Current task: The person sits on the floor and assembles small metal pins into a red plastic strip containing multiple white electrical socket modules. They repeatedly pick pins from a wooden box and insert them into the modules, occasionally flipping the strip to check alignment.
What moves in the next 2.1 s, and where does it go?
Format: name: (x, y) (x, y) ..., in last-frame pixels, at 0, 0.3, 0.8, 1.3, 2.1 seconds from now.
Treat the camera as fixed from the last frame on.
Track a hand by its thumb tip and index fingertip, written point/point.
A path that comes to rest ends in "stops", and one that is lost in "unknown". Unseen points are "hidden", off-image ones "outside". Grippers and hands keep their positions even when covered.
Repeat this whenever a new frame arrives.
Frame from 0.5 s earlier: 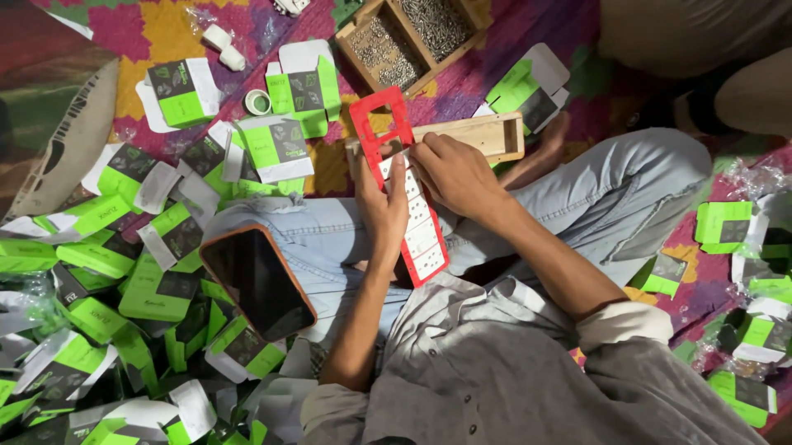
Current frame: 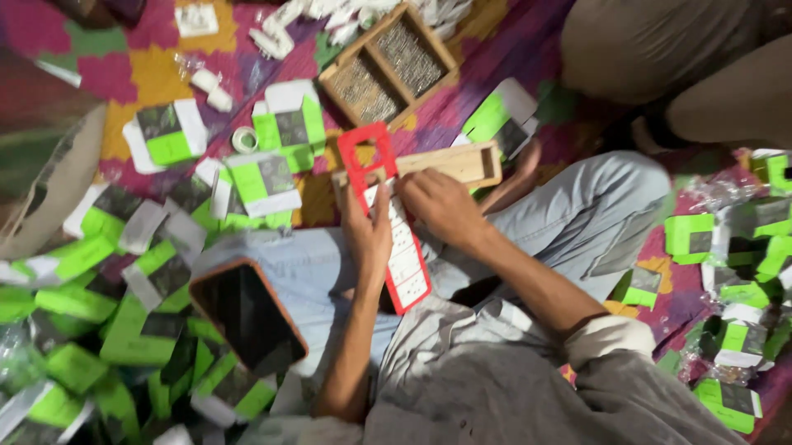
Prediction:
right hand: (409, 205)/(402, 187) (401, 203)/(391, 184) (393, 190)/(393, 182) (401, 177)/(400, 167) (427, 185)/(419, 170)

